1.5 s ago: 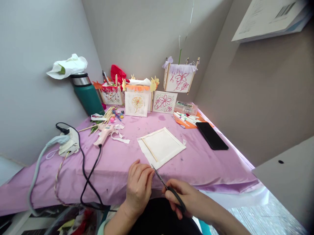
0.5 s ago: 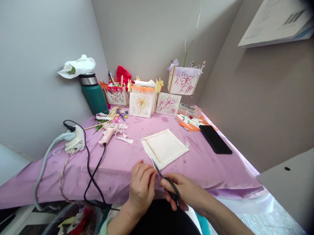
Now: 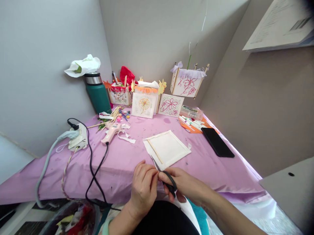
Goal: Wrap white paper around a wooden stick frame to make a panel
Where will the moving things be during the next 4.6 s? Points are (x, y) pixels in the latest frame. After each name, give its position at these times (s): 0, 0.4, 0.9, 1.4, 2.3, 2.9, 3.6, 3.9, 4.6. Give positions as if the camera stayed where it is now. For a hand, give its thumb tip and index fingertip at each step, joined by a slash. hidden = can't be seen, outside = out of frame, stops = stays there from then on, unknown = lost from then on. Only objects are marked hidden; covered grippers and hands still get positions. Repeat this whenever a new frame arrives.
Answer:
black-handled scissors: (161, 172) (161, 172) (159, 170) (159, 169) (157, 166) (157, 165) (156, 161) (155, 161) (154, 159)
left hand: (155, 174)/(159, 174) (155, 174)/(160, 173) (154, 174)/(159, 173) (154, 174)/(159, 173) (148, 154)/(149, 155) (145, 154)/(147, 156) stops
right hand: (157, 174)/(161, 183) (156, 174)/(162, 183) (154, 169)/(158, 179) (152, 167)/(157, 178) (152, 165)/(155, 174) (153, 163)/(156, 172) (148, 158)/(152, 169) (146, 158)/(152, 167) (144, 154)/(148, 165)

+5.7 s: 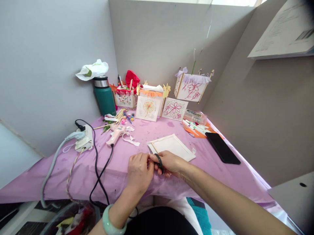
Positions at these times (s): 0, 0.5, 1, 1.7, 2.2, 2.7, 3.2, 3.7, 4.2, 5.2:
black-handled scissors: (158, 161) (158, 160) (183, 162) (184, 161) (184, 162) (187, 162) (201, 150) stops
thin white paper strip: hidden hidden (147, 167) (143, 152) (139, 136) hidden hidden hidden hidden hidden
left hand: (150, 158)/(151, 162) (149, 158)/(150, 162) (128, 145)/(129, 144) (136, 150)/(136, 152) (133, 136)/(135, 135) (156, 139)/(155, 140) (152, 138)/(152, 139) (151, 148)/(149, 145) (152, 162)/(154, 158) (135, 146)/(134, 142)
right hand: (147, 153)/(153, 166) (146, 155)/(152, 165) (182, 163)/(183, 170) (184, 163)/(183, 169) (184, 164)/(183, 170) (188, 164)/(185, 165) (207, 151)/(207, 154) (185, 153)/(179, 151) (191, 166)/(192, 163) (192, 166)/(192, 169)

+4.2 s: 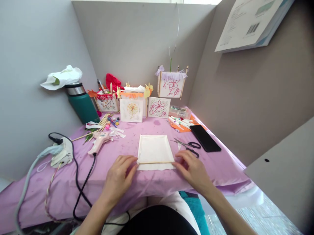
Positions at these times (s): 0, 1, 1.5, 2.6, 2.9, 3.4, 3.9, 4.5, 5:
pink hot glue gun: (99, 142) (99, 142) (98, 136) (159, 163) (161, 163) (158, 164) (155, 165) (143, 164) (143, 164)
left hand: (136, 165)/(138, 160) (117, 151)/(117, 148) (95, 142)/(91, 134) (169, 176)/(165, 172) (171, 175)/(167, 173) (168, 176)/(163, 175) (164, 176)/(160, 173) (153, 176)/(150, 174) (152, 177)/(149, 176)
right hand: (174, 162)/(175, 158) (175, 161)/(176, 164) (172, 163)/(176, 165) (180, 160)/(179, 162) (180, 160)/(179, 162) (179, 160)/(178, 163) (181, 158)/(176, 161) (173, 160)/(172, 163) (176, 159)/(173, 161)

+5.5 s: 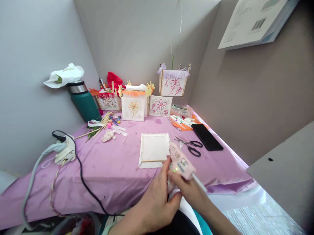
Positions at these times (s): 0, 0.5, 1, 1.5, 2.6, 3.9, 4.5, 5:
pink hot glue gun: (181, 164) (165, 165) (159, 165) (158, 163) (164, 164) (187, 164) (192, 159) (190, 144)
left hand: (176, 192)/(171, 158) (139, 162)/(139, 161) (137, 161)/(138, 163) (137, 161)/(138, 163) (136, 164)/(141, 162) (131, 153)/(131, 156) (141, 169)/(142, 169) (137, 162)/(139, 164)
right hand: (169, 170)/(164, 161) (155, 171)/(154, 178) (150, 165)/(148, 177) (149, 163)/(149, 178) (157, 162)/(155, 177) (181, 162)/(173, 172) (189, 164)/(189, 160) (190, 150)/(194, 144)

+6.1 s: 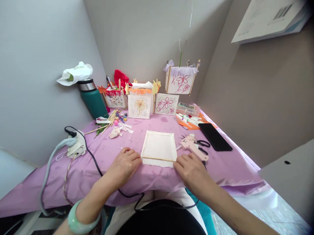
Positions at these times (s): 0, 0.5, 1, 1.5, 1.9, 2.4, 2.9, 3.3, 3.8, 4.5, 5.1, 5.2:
pink hot glue gun: (192, 144) (192, 144) (192, 144) (192, 144) (192, 144) (192, 144) (192, 144) (192, 145) (190, 161) (195, 160) (203, 172) (202, 173)
left hand: (141, 161)/(142, 165) (141, 164)/(143, 166) (141, 165)/(144, 166) (142, 164)/(144, 165) (143, 161)/(144, 164) (141, 158)/(142, 160) (161, 171)/(165, 167) (162, 161)/(164, 158) (160, 166)/(163, 166) (163, 176)/(167, 173) (174, 178)/(177, 173) (166, 177)/(170, 170)
right hand: (179, 164)/(177, 169) (181, 167)/(179, 169) (186, 169)/(178, 170) (182, 166)/(180, 167) (181, 161)/(178, 162) (180, 158)/(180, 161) (178, 157)/(179, 158) (193, 153)/(198, 149) (212, 155)/(210, 149) (196, 173)/(199, 155) (197, 177)/(202, 197) (197, 177)/(200, 200)

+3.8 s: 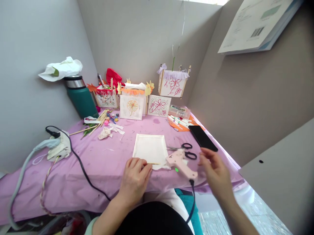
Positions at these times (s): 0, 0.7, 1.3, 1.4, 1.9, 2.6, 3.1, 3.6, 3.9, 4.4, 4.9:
pink hot glue gun: (180, 162) (184, 161) (190, 173) (190, 174) (189, 173) (183, 173) (170, 171) (151, 166) (145, 166) (152, 166) (175, 168)
left hand: (150, 168)/(153, 168) (152, 178)/(157, 175) (163, 180)/(167, 174) (156, 178)/(160, 172) (140, 174)/(139, 168) (139, 175)/(139, 168) (137, 177)/(139, 170) (135, 178)/(140, 171) stops
right hand: (199, 156)/(198, 151) (184, 174)/(187, 156) (185, 178)/(189, 197) (185, 178)/(187, 200) (184, 175)/(184, 200) (178, 176)/(180, 201) (165, 174)/(170, 200) (146, 172)/(151, 193) (142, 172)/(144, 192) (148, 171)/(148, 188) (168, 172)/(172, 190)

